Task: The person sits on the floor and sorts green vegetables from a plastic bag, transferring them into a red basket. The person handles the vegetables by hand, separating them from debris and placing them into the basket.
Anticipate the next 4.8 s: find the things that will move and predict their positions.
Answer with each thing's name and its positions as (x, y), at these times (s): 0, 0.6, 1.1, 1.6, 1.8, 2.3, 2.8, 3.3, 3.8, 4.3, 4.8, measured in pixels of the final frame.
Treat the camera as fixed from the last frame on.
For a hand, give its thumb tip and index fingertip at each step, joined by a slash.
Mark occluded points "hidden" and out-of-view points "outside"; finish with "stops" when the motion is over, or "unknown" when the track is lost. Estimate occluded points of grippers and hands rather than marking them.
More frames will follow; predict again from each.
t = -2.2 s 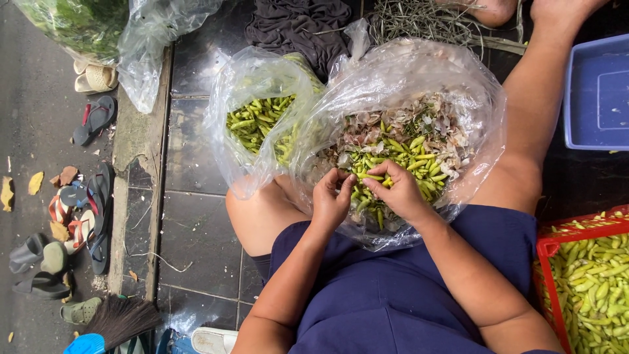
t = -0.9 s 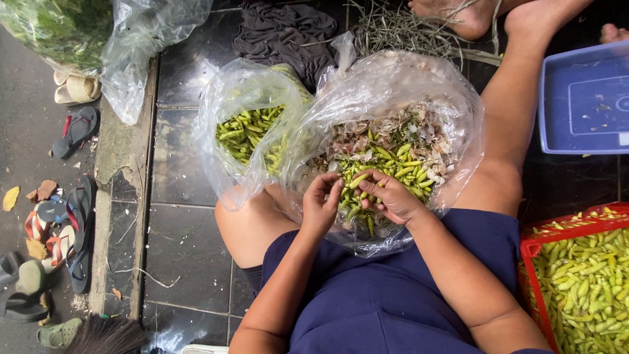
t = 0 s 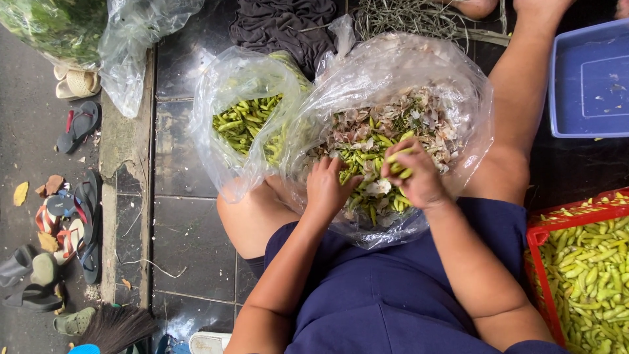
handful of green chili peppers: (399, 165) (436, 157) (392, 162) (391, 163) (418, 154) (411, 161) (398, 152) (402, 154) (420, 153) (409, 149) (401, 153)
left hand: (360, 177)/(348, 171) (378, 148)/(379, 141) (381, 159)/(366, 137) (376, 169)/(379, 171) (378, 163)/(379, 158) (371, 138)/(363, 133) (381, 147)/(380, 142) (381, 153)/(382, 151) (371, 149)/(369, 145) (379, 151)/(374, 147) (379, 159)/(380, 157)
right hand: (396, 156)/(393, 153) (441, 137)/(436, 137) (375, 166)/(375, 161) (387, 153)/(386, 155) (415, 141)/(412, 144) (405, 151)/(403, 134) (387, 146)/(387, 136) (401, 140)/(396, 139) (418, 133)/(416, 134) (399, 140)/(396, 136) (395, 141)/(390, 144)

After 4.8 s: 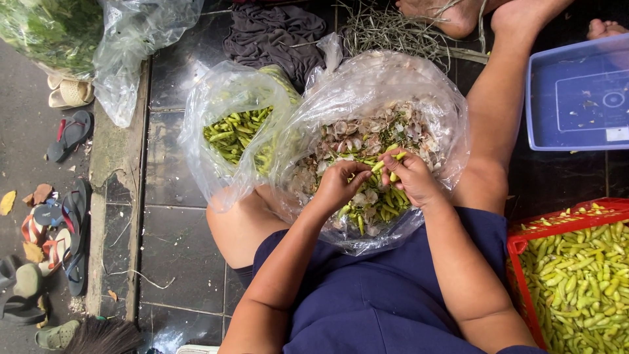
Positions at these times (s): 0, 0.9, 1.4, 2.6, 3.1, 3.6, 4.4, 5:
handful of green chili peppers: (391, 167) (401, 170) (399, 171) (406, 170) (403, 171) (399, 173) (381, 176) (387, 176)
left hand: (370, 173)/(371, 171) (363, 170)/(362, 163) (366, 151)/(359, 147) (353, 155)/(352, 142) (355, 150)/(353, 145) (346, 174)/(335, 146) (348, 178)/(347, 172) (354, 186)/(354, 181)
right hand: (385, 156)/(380, 158) (399, 149)/(392, 158) (392, 158)/(391, 155) (397, 157)/(391, 149) (404, 151)/(392, 156) (391, 158)/(388, 158) (368, 173)/(366, 169) (379, 160)/(376, 168)

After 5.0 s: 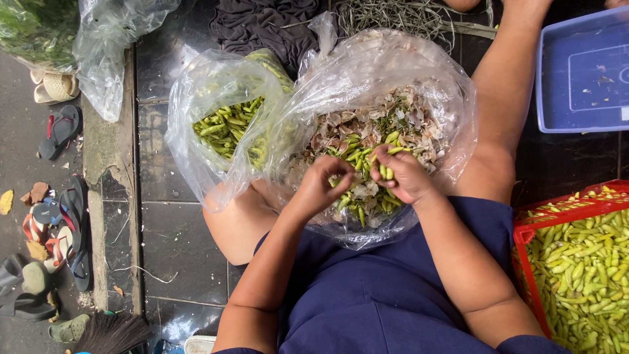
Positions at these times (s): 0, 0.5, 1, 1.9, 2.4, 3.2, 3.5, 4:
handful of green chili peppers: (387, 165) (404, 158) (394, 159) (399, 162) (396, 166) (387, 165) (400, 159) outside
left hand: (353, 177)/(353, 172) (356, 142)/(356, 139) (363, 142)/(360, 144) (338, 146)/(345, 139) (346, 148)/(346, 141) (354, 152)/(354, 151) (342, 153)/(342, 141) (341, 142)/(345, 149)
right hand: (379, 149)/(376, 158) (413, 130)/(394, 143) (377, 151)/(379, 146) (380, 147)/(379, 144) (379, 147)/(383, 154) (370, 150)/(367, 149) (395, 137)/(388, 140) outside

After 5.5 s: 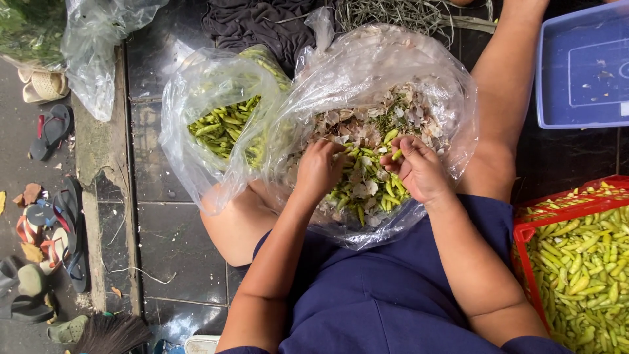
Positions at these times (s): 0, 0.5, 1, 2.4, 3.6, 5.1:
handful of green chili peppers: (397, 154) (386, 164) (374, 159) (367, 172) (372, 166) (380, 156)
left hand: (347, 161)/(345, 152) (350, 153)/(346, 146) (362, 169)/(365, 168) (357, 178)/(352, 180) (362, 171)/(361, 171) (360, 166)/(357, 167)
right hand: (405, 139)/(395, 141) (382, 150)/(379, 145) (372, 156)/(369, 154) (356, 172)/(355, 165) (371, 158)/(368, 162) (372, 152)/(368, 151)

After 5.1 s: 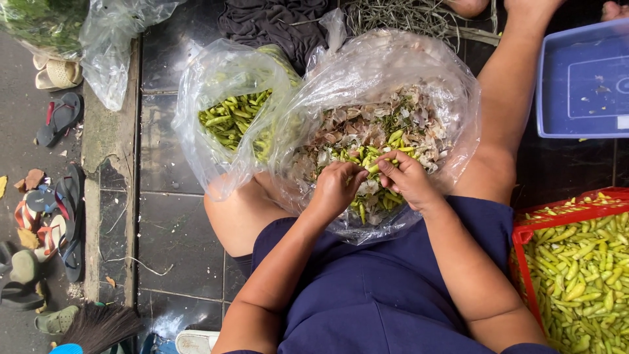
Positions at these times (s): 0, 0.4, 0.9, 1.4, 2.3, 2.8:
handful of green chili peppers: (387, 166) (387, 169) (434, 157) (424, 161) (425, 149) (424, 158)
left hand: (367, 174)/(365, 175) (364, 170)/(360, 172) (394, 142)/(398, 133) (396, 149)/(391, 144) (368, 143)/(371, 129) (390, 158)/(389, 154)
right hand: (379, 161)/(376, 160) (380, 166)/(382, 162) (443, 139)/(438, 139) (429, 142)/(426, 141) (429, 138)/(425, 133) (421, 138)/(422, 136)

